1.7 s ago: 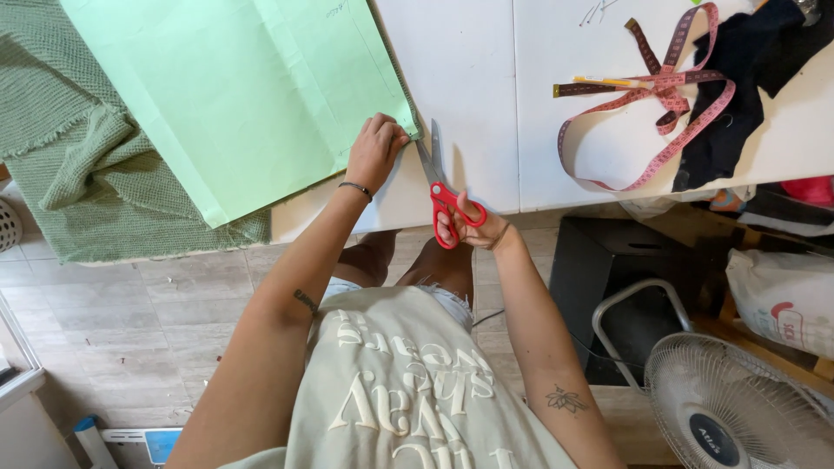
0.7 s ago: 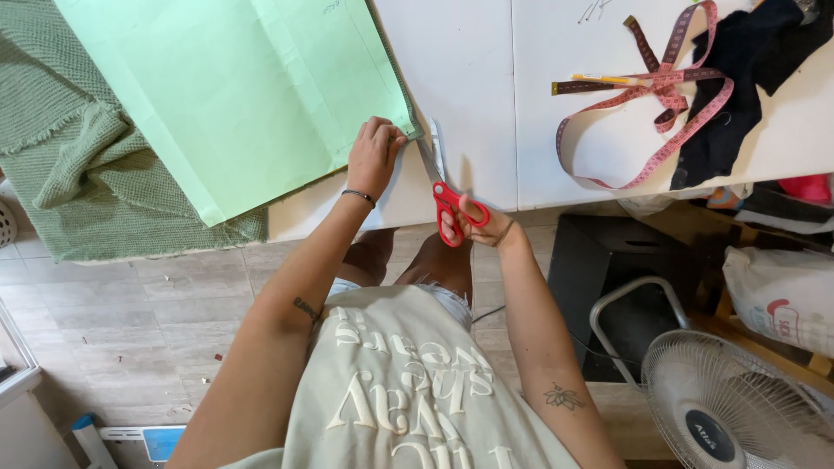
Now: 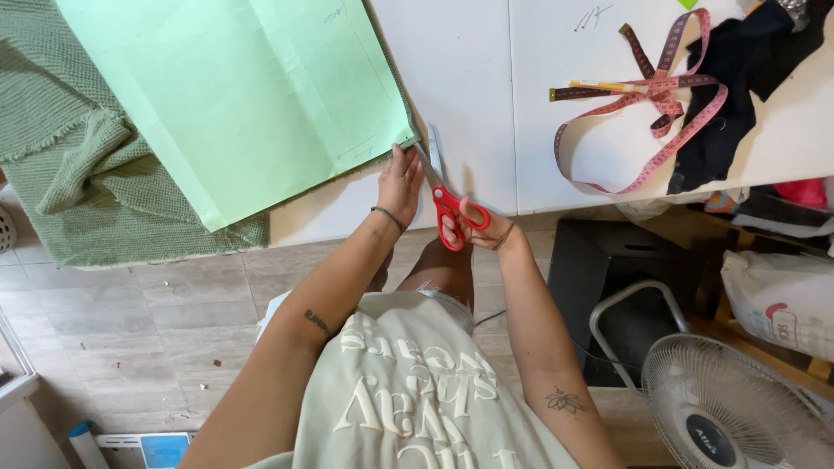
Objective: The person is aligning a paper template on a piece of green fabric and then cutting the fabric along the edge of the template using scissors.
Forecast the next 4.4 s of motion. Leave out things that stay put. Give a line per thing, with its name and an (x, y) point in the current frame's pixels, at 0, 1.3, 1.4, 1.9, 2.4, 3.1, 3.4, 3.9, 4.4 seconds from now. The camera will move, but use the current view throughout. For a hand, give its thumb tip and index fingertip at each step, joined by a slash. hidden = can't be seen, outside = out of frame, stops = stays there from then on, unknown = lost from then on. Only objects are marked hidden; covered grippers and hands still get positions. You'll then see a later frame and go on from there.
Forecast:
red-handled scissors: (444, 198) (443, 188) (441, 188) (436, 191) (433, 197) (432, 200) (426, 192) stops
left hand: (397, 145)/(409, 148) (418, 145)/(417, 156) (417, 145)/(418, 152) (420, 139)/(422, 153) (420, 141)/(421, 154) (415, 158)/(413, 170) (415, 161)/(411, 172) (414, 164)/(405, 179) (411, 166)/(400, 181)
right hand: (465, 193)/(446, 224) (467, 181)/(446, 214) (465, 182)/(441, 211) (465, 190)/(436, 219) (451, 201)/(440, 228) (459, 198)/(435, 230) (459, 191)/(426, 221) (449, 191)/(426, 220) (449, 187)/(421, 220)

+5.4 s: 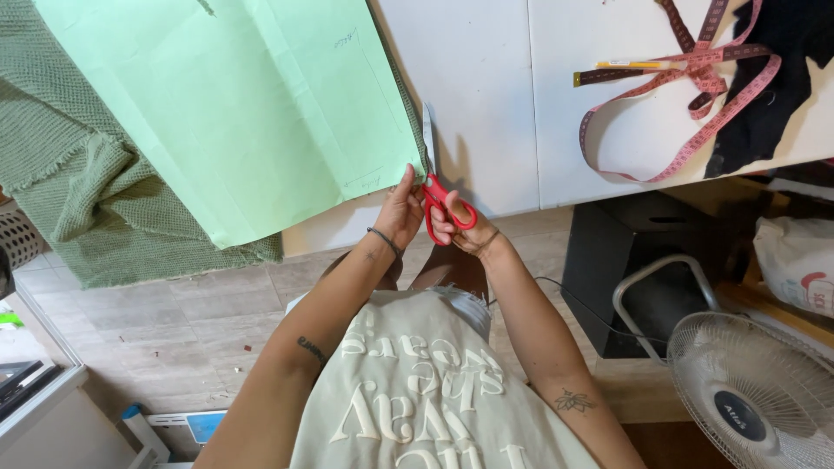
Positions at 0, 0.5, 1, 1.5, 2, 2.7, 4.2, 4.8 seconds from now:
red-handled scissors: (434, 186) (430, 190) (424, 204) (417, 212) (416, 197) (415, 197) (411, 173) (408, 159)
light green paper template pinned to a fabric piece: (241, 89) (241, 94) (246, 112) (244, 120) (243, 119) (244, 120) (232, 100) (232, 100)
left hand: (412, 167)/(417, 181) (416, 178)/(415, 193) (410, 204)/(394, 220) (401, 217)/(395, 231) (401, 220)/(398, 232) (402, 215)/(399, 233) (400, 252)/(387, 271) (375, 112)/(367, 67)
right hand: (458, 187)/(438, 218) (444, 196)/(435, 225) (431, 213)/(431, 240) (441, 215)/(418, 243) (442, 201)/(416, 229) (428, 206)/(421, 233) (415, 185)/(416, 211) (425, 169)/(412, 197)

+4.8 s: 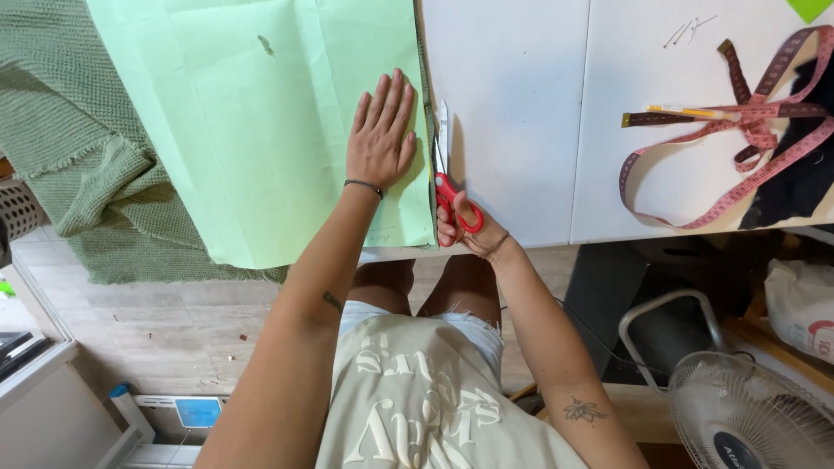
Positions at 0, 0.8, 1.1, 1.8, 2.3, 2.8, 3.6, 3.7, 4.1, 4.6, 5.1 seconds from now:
red-handled scissors: (444, 182) (442, 183) (440, 184) (442, 187) (445, 173) (446, 173) (445, 177) (444, 183) (444, 151) (443, 142) (437, 141)
left hand: (415, 131)/(412, 85) (419, 141)/(421, 99) (421, 145)/(422, 102) (432, 149)/(428, 147) (433, 151)/(430, 150) (431, 146)/(427, 147) (425, 149)/(423, 150) (425, 149)/(423, 150) (425, 153)/(423, 154) (422, 111)/(426, 87) (409, 73)/(408, 28)
right hand: (462, 196)/(443, 220) (456, 199)/(439, 223) (453, 202)/(444, 223) (440, 198)/(443, 224) (452, 181)/(442, 212) (449, 182)/(448, 211) (460, 176)/(448, 213) (463, 183)/(450, 220) (469, 153)/(441, 188) (460, 149)/(443, 182) (437, 153)/(440, 183)

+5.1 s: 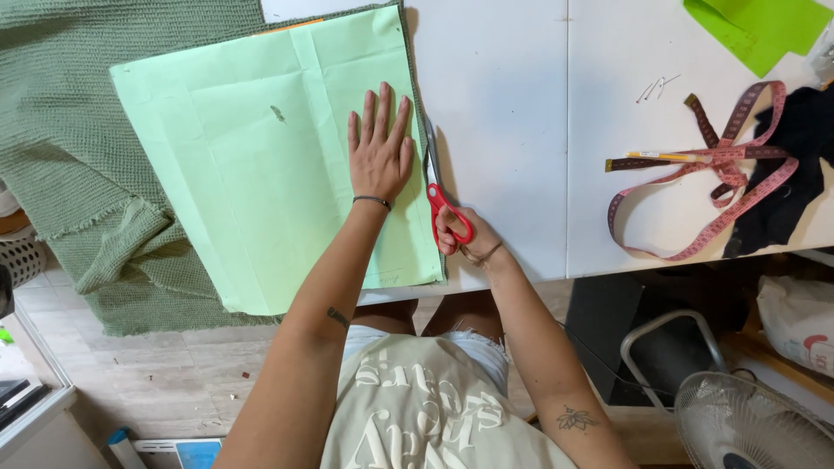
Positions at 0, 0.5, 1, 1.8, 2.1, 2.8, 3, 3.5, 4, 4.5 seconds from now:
red-handled scissors: (437, 194) (439, 184) (439, 187) (443, 181) (456, 180) (449, 176) (441, 162) (438, 157) (445, 181) (444, 178)
left hand: (409, 135)/(406, 97) (425, 146)/(406, 98) (437, 163)/(425, 146) (416, 135)/(414, 136) (415, 132)/(414, 134) (418, 131)/(416, 135) (421, 135)/(419, 136) (391, 35)/outside (385, 29)/(371, 15) (374, 33)/(354, 14)
right hand: (438, 205)/(441, 232) (453, 191)/(445, 222) (446, 195)/(443, 224) (461, 184)/(445, 218) (475, 177)/(469, 216) (464, 177)/(455, 214) (455, 162)/(437, 200) (461, 176)/(449, 203) (447, 214)/(462, 224) (463, 211)/(456, 222)

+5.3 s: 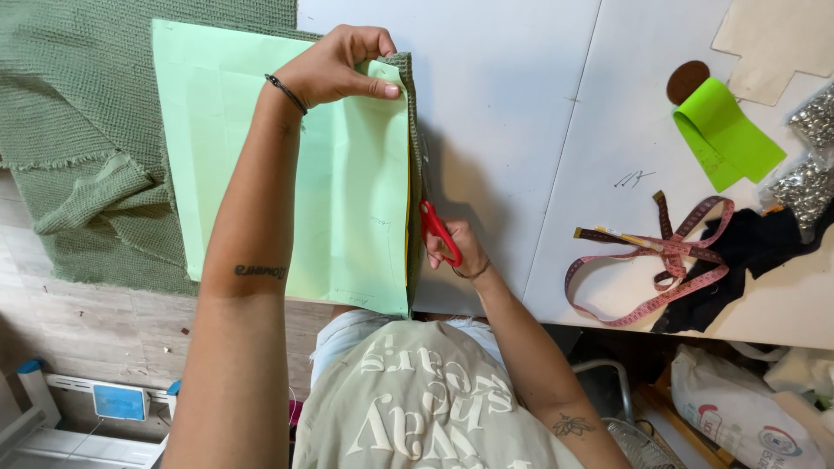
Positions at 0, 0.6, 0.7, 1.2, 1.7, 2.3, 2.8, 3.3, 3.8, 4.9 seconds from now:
red-handled scissors: (429, 208) (426, 213) (425, 213) (429, 205) (433, 195) (437, 199) (436, 197) (441, 195) (435, 198) (449, 169)
left hand: (398, 96)/(388, 68) (393, 103)/(367, 77) (395, 111)/(370, 83) (403, 114)/(379, 84) (410, 115)/(394, 93) (413, 102)/(403, 96) (413, 105)/(404, 99) (418, 114)/(399, 101) (415, 109)/(405, 100) (440, 127)/(414, 114)
right hand: (435, 247)/(432, 252) (437, 251)/(427, 250) (435, 251)/(426, 250) (433, 244)/(433, 244) (438, 235)/(429, 231) (447, 239)/(435, 236) (438, 234)/(440, 243) (452, 236)/(440, 236) (438, 219)/(440, 241) (445, 203)/(446, 223)

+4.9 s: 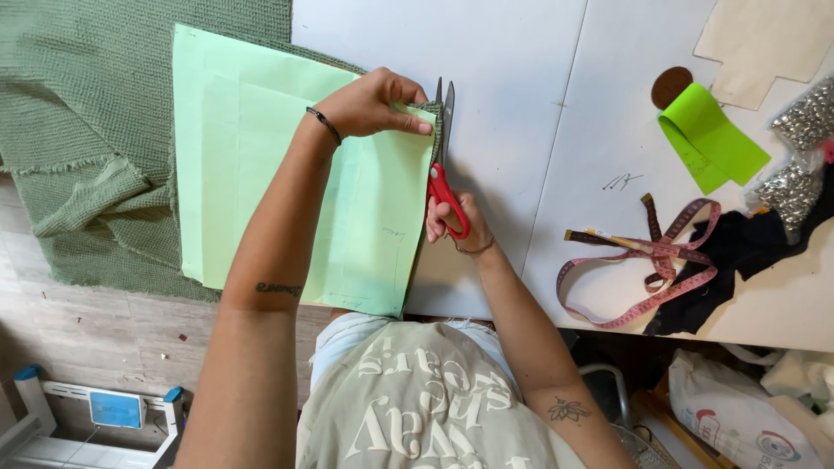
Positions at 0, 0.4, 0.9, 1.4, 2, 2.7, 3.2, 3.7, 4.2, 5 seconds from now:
red-handled scissors: (440, 173) (445, 165) (506, 152) (526, 173) (503, 210) stops
light green paper template pinned to a fabric piece: (297, 177) (299, 178) (306, 162) (308, 160) (320, 166) (326, 156) (329, 140) (329, 154) stops
left hand: (431, 132)/(407, 120) (435, 132)/(413, 122) (454, 78)/(447, 52) (441, 196)/(429, 150) (246, 217)/(199, 207) (243, 233)/(216, 240) (242, 231)/(185, 206) (363, 277)/(384, 258) (379, 282)/(384, 261) (447, 151)/(456, 90)
right hand: (437, 206)/(439, 226) (439, 200)/(445, 214) (477, 173)/(492, 194) (522, 204)/(535, 195) (434, 264)/(457, 251) (426, 259)/(442, 252) (432, 272)/(442, 271) (434, 267)/(441, 272) (558, 217)/(567, 218) (468, 70)/(479, 58)

